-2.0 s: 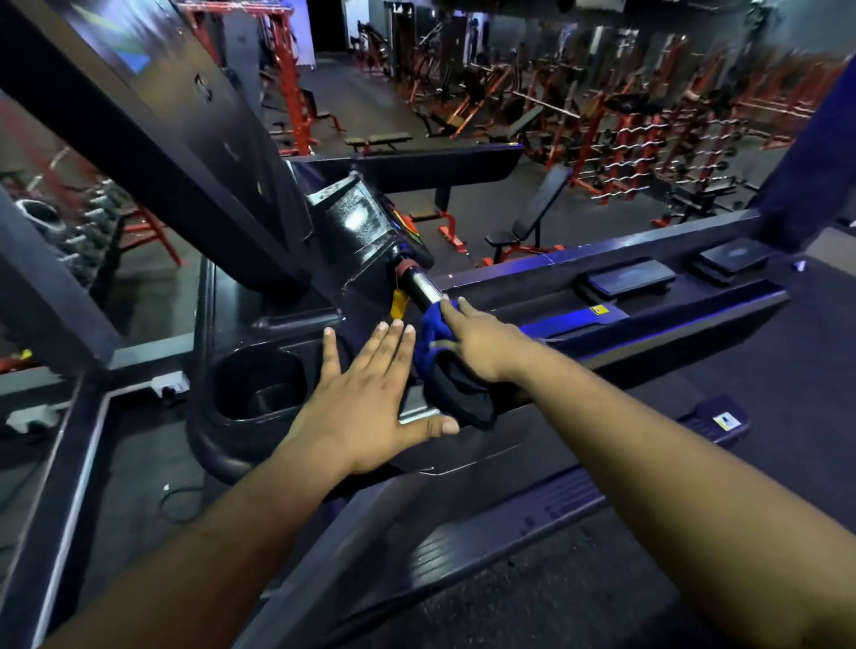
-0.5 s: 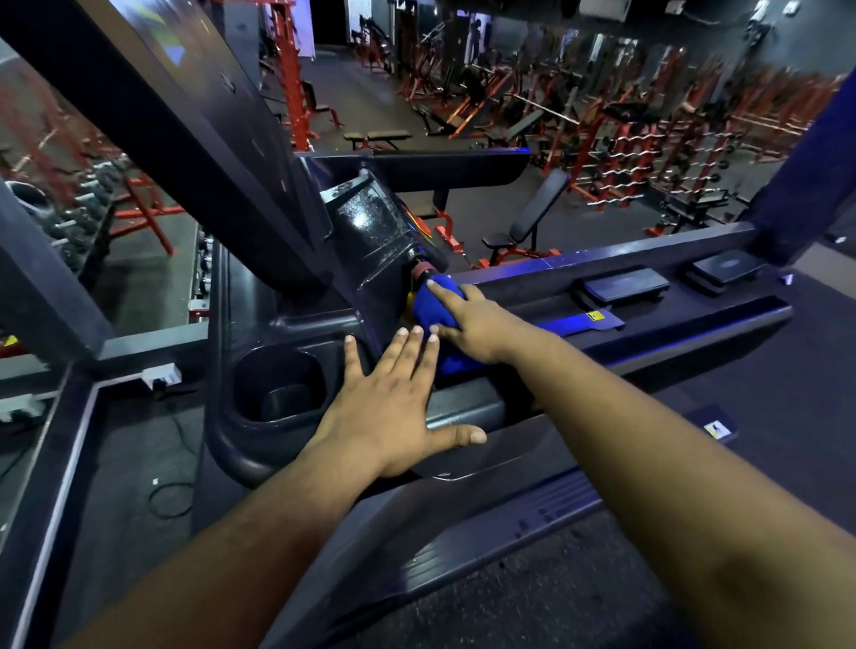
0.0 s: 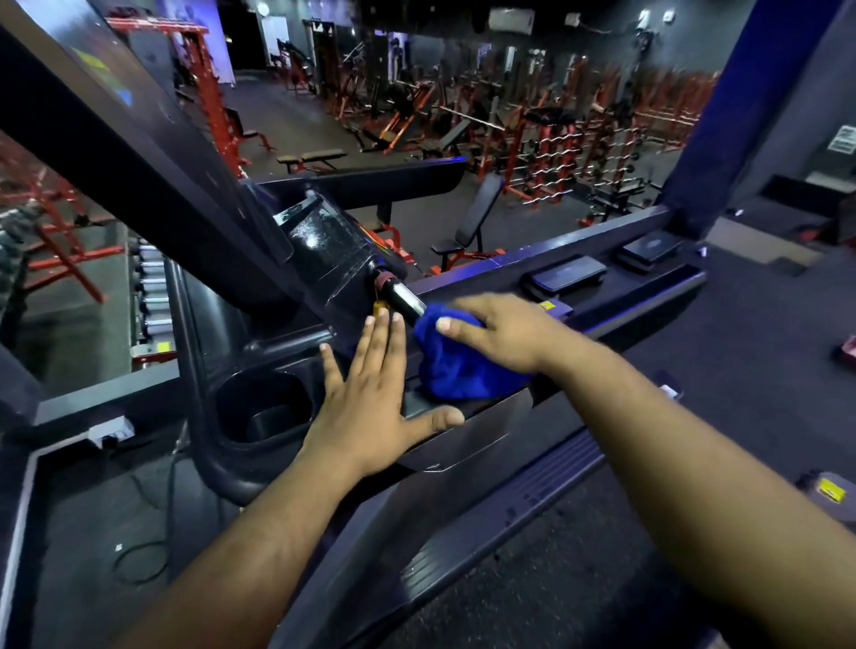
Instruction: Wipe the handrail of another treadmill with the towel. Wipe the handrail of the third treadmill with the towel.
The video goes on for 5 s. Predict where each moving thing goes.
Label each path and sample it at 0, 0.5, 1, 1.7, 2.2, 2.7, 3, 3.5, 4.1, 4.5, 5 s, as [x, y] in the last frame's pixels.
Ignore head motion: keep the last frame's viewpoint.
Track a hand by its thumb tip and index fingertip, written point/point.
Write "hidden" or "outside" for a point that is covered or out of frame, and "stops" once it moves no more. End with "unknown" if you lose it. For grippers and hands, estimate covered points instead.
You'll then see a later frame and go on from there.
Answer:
blue towel: [463, 359] [390, 412] [329, 444] [624, 392] [773, 337] outside outside outside [754, 205] [654, 195] [563, 167]
left hand: [462, 413]/[395, 315] [386, 453]/[345, 347] [304, 482]/[289, 367] [646, 391]/[615, 349] [785, 296]/[814, 296] [847, 265]/[829, 260] [836, 275]/[826, 266] outside [704, 211]/[701, 212] [634, 179]/[633, 192] [564, 165]/[563, 172]
right hand: [435, 326]/[435, 330] [364, 418]/[374, 384] [294, 458]/[304, 408] [627, 361]/[637, 337] [850, 297]/[850, 298] outside outside outside [777, 172]/[791, 175] [660, 167]/[663, 173] [566, 163]/[570, 166]

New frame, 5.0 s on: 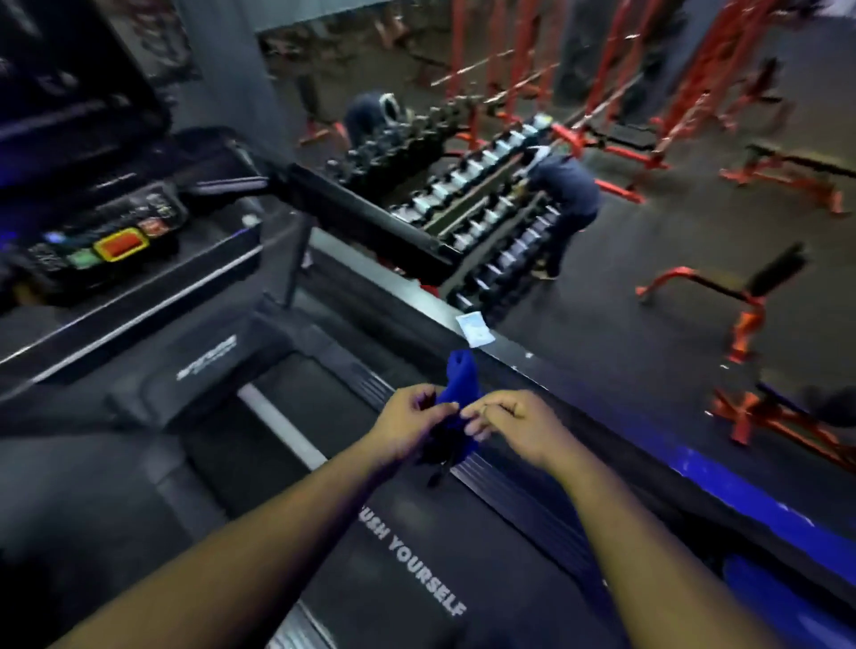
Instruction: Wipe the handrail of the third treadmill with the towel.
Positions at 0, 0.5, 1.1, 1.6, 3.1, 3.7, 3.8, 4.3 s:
blue towel: [456, 405] [234, 442] outside outside outside outside outside outside
left hand: [460, 405]/[458, 413] [222, 483]/[220, 455] outside outside outside outside stops
right hand: [484, 410]/[467, 419] [232, 376]/[238, 422] outside outside outside outside outside outside

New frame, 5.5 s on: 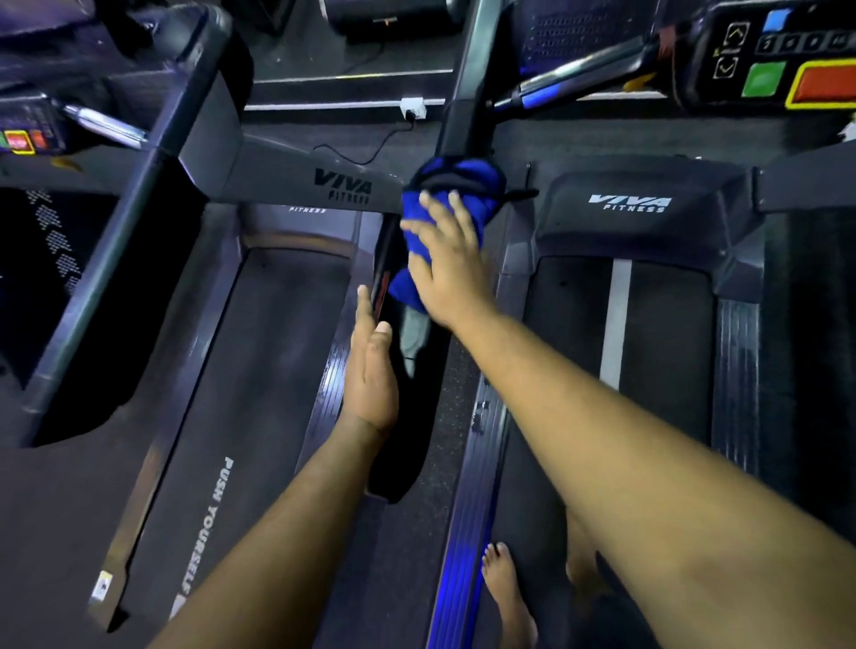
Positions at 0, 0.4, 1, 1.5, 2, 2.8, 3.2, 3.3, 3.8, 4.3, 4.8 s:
blue towel: [448, 221] [433, 295] [429, 455] [464, 457] [605, 305] [524, 80] [524, 105] [541, 81] [546, 84] [580, 74] [724, 37]
left hand: [381, 330]/[360, 297] [392, 371]/[372, 327] [393, 449]/[371, 394] [466, 432]/[465, 428] [584, 261]/[590, 242] [488, 86]/[467, 55] [480, 80]/[466, 49] [483, 81]/[471, 46] [491, 80]/[474, 49] [502, 71]/[476, 43] outside/[733, 7]
right hand: [415, 262]/[407, 232] [415, 289]/[443, 241] [417, 467]/[427, 415] [467, 483]/[466, 400] [616, 238]/[631, 198] [530, 95]/[525, 34] [508, 93]/[535, 79] [519, 114]/[545, 79] [522, 90]/[566, 66] [530, 67]/[561, 67] [723, 105]/[753, 2]

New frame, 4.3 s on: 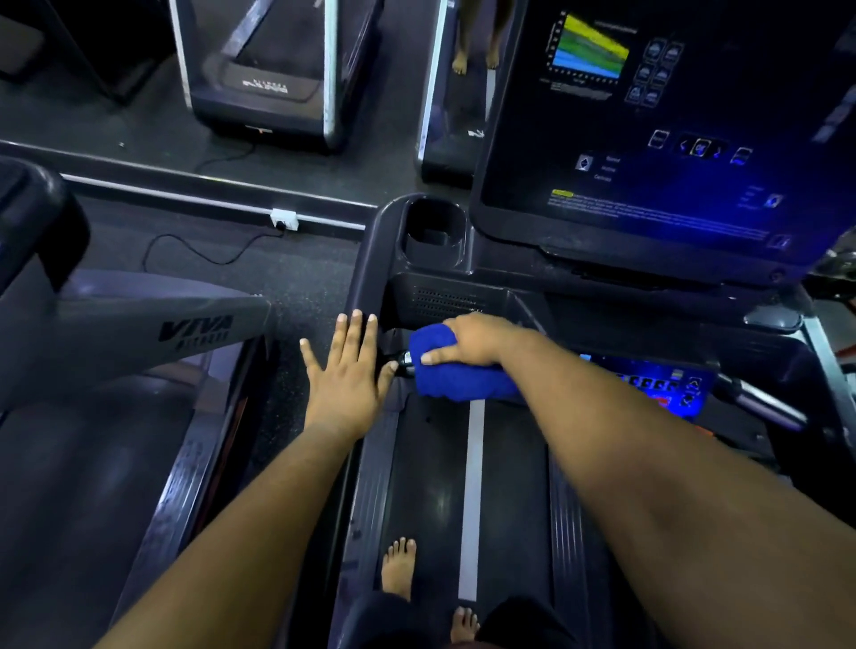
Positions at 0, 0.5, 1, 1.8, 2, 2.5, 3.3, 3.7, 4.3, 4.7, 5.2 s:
blue towel: [457, 368] [561, 404] [777, 438] [756, 404] [762, 402] [764, 411] [771, 409] [759, 400] outside outside outside
left hand: [392, 362]/[368, 321] [595, 401]/[565, 375] [779, 407]/[799, 376] [728, 369]/[750, 338] [730, 370]/[747, 338] [730, 369]/[746, 339] [734, 368]/[744, 339] [761, 384]/[744, 349] outside outside outside
right hand: [417, 363]/[441, 347] [562, 441]/[577, 383] [796, 412]/[790, 400] [749, 371]/[734, 373] [749, 383]/[739, 385] [764, 368]/[760, 392] [776, 388]/[781, 384] [765, 387]/[782, 396] outside outside outside

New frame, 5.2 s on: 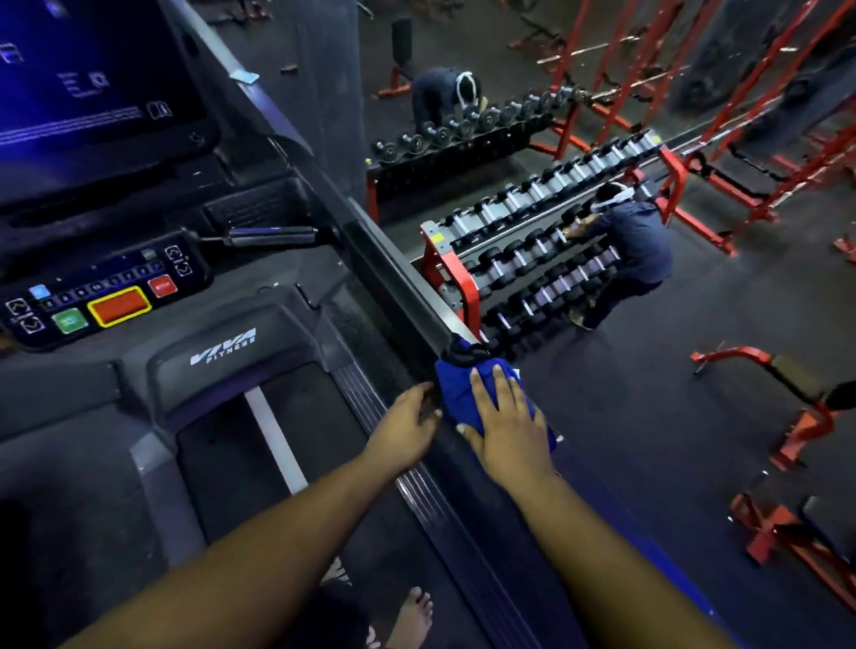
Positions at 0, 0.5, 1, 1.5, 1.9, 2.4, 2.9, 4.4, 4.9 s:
blue towel: [491, 401] [471, 379] [398, 289] [363, 239] [368, 255] [363, 253] [361, 256] [420, 346] [475, 416]
left hand: [438, 417]/[431, 390] [410, 379]/[401, 326] [353, 309]/[346, 259] [310, 256]/[315, 214] [302, 263]/[308, 220] [309, 258]/[312, 215] [325, 266]/[321, 220] [362, 328]/[357, 271] [416, 390]/[393, 338]
right hand: [462, 425]/[480, 372] [443, 385]/[451, 341] [379, 306]/[386, 262] [356, 277]/[340, 245] [350, 277]/[339, 261] [345, 277]/[333, 244] [347, 264]/[356, 225] [430, 384]/[407, 342] [476, 446]/[450, 406]

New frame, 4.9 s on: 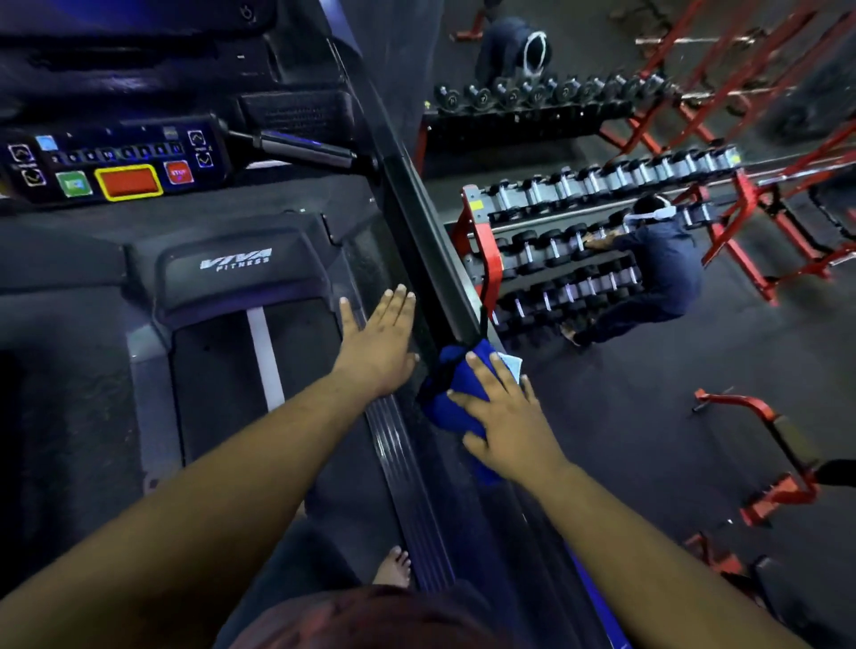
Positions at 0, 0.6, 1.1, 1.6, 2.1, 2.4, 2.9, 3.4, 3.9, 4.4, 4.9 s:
blue towel: [471, 395] [477, 388] [498, 389] [501, 391] [515, 416] [519, 413] [474, 335] [476, 331] [462, 305] [502, 337] [495, 338]
left hand: [417, 352]/[407, 291] [465, 380]/[429, 326] [485, 390]/[437, 341] [516, 376]/[444, 357] [502, 395]/[520, 380] [511, 378]/[497, 365] [534, 373]/[476, 338] [528, 369]/[475, 339] [535, 372]/[478, 341] [538, 369]/[475, 339] [533, 359]/[468, 331]
right hand: [464, 425]/[448, 377] [468, 385]/[482, 336] [501, 394]/[498, 351] [500, 395]/[490, 359] [516, 410]/[505, 361] [524, 405]/[511, 360] [476, 333]/[476, 291] [491, 324]/[466, 301] [461, 307]/[457, 267] [502, 357]/[497, 314] [488, 351]/[490, 307]

